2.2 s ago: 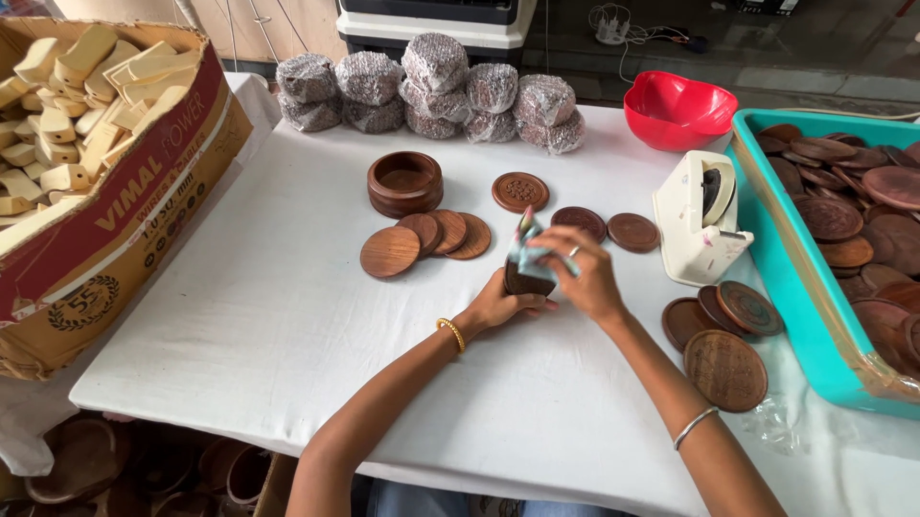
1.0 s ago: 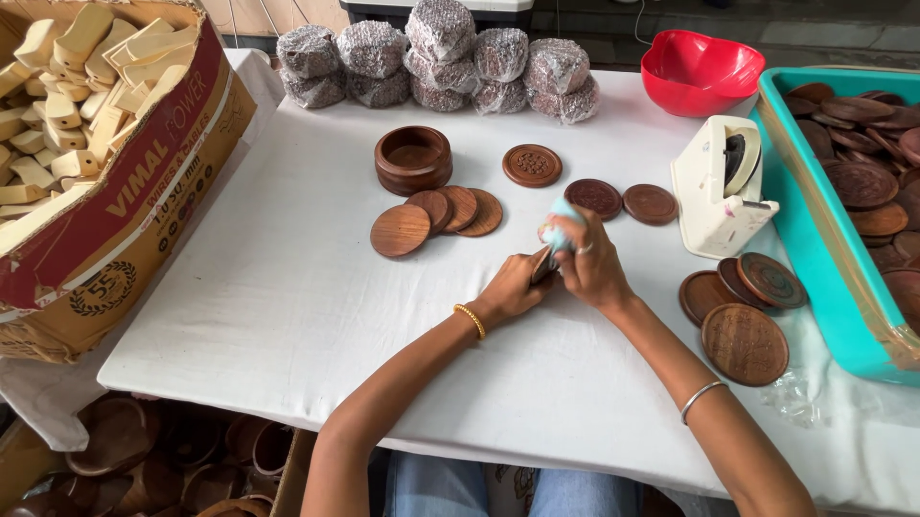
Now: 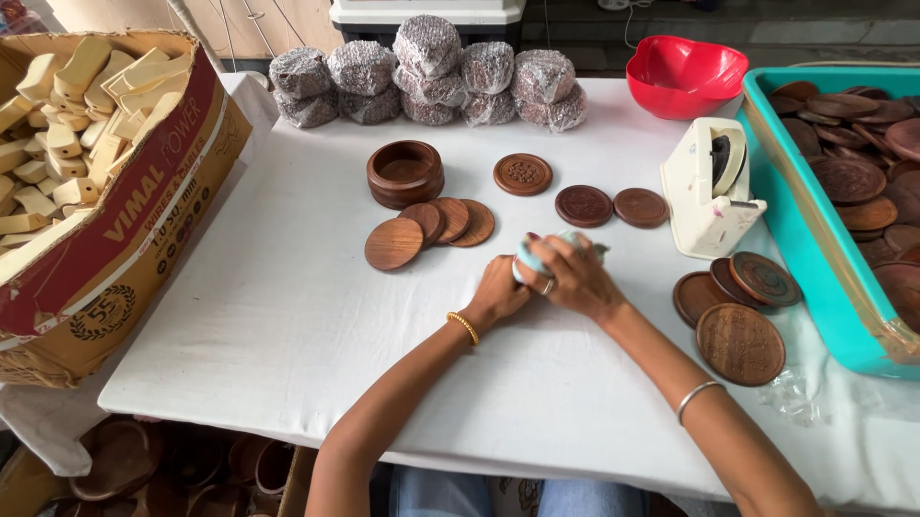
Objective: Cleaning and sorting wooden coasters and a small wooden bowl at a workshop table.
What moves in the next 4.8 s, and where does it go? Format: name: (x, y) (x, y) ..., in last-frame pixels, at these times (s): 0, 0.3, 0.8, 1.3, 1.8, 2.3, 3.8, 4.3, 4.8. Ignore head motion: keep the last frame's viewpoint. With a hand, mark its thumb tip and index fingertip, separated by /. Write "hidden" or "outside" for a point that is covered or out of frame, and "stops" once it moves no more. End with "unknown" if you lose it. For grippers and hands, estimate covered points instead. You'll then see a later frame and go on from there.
dark round wooden coaster: (535, 271) (532, 272) (538, 265) (544, 261) (536, 266) (530, 279) (562, 259) (535, 272) (555, 268)
light blue patterned cloth: (540, 254) (552, 246) (549, 237) (558, 239) (552, 241) (542, 250) (573, 250) (549, 253) (567, 250)
left hand: (532, 278)/(531, 268) (532, 284)/(537, 275) (537, 282)/(540, 256) (543, 276)/(544, 253) (537, 285)/(541, 257) (536, 286)/(531, 281) (545, 293)/(554, 260) (540, 279)/(542, 270) (544, 291)/(556, 263)
right hand: (529, 254)/(526, 246) (541, 265)/(541, 237) (544, 252)/(541, 225) (562, 240)/(564, 212) (555, 247)/(550, 222) (531, 260)/(527, 246) (604, 222)/(567, 228) (537, 261)/(537, 246) (595, 233)/(566, 229)

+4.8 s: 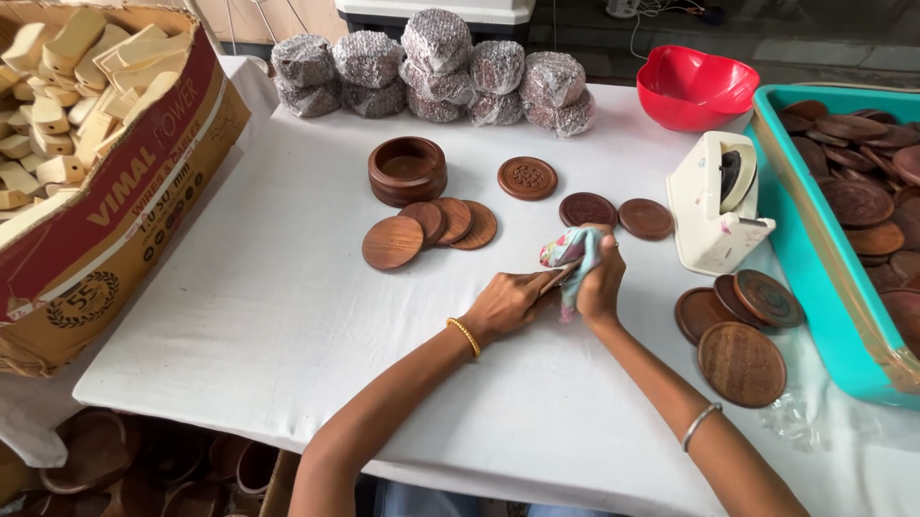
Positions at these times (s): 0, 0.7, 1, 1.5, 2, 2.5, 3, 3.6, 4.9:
dark round wooden coaster: (559, 276) (555, 287) (548, 268) (542, 267) (557, 258) (554, 269) (558, 276) (552, 277) (540, 283)
light blue patterned cloth: (574, 258) (565, 265) (569, 249) (551, 239) (543, 247) (567, 266) (558, 256) (559, 244) (540, 242)
left hand: (546, 298)/(561, 270) (537, 305)/(556, 281) (563, 276)/(564, 273) (514, 235)/(544, 242) (508, 235)/(540, 236) (541, 253)/(557, 249) (535, 256)/(554, 258) (550, 264)/(550, 260) (518, 246)/(551, 247)
right hand: (604, 243)/(573, 236) (584, 255)/(561, 250) (585, 236)/(571, 224) (539, 244)/(539, 204) (521, 264)/(512, 230) (559, 238)/(554, 217) (557, 233)/(546, 219) (554, 236)/(549, 210) (541, 239)/(533, 212)

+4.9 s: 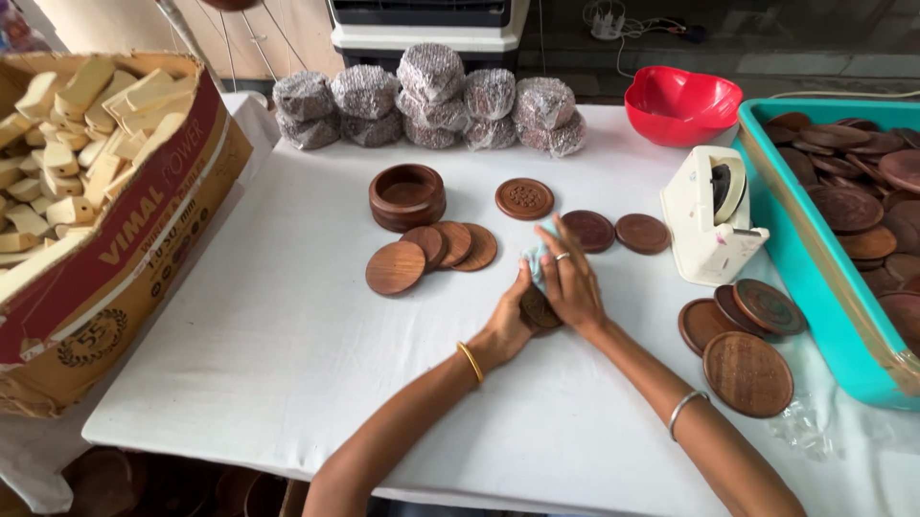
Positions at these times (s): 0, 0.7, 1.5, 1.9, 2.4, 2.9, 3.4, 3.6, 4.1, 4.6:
dark round wooden coaster: (543, 299) (541, 299) (540, 290) (511, 265) (538, 295) (553, 299) (543, 301) (556, 299) (546, 310) (552, 302)
light blue patterned cloth: (542, 258) (540, 272) (553, 260) (532, 265) (542, 272) (569, 276) (536, 296) (570, 277) (543, 306) (563, 283)
left hand: (520, 263)/(553, 263) (530, 270)/(548, 268) (545, 278)/(559, 279) (498, 250)/(520, 247) (553, 316)/(554, 314) (557, 321)/(562, 291) (548, 324)/(543, 316) (558, 322)/(554, 304) (551, 330)/(542, 329) (559, 325)/(550, 316)
right hand: (543, 256)/(534, 229) (537, 264)/(537, 235) (555, 252)/(550, 231) (514, 272)/(518, 233) (550, 266)/(540, 248) (586, 249)/(557, 270) (538, 283)/(537, 276) (581, 247)/(556, 267) (542, 288)/(547, 284) (586, 245)/(559, 272)

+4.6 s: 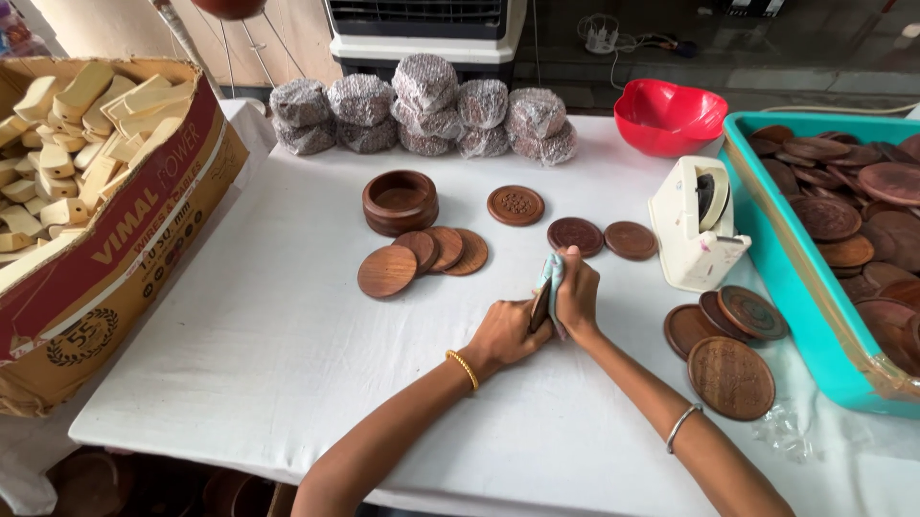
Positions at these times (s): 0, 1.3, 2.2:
left hand: (549, 326)/(540, 317) (554, 323)/(543, 322) (541, 296)/(541, 298)
right hand: (575, 247)/(549, 274) (584, 243)/(556, 273) (542, 259)/(549, 252)

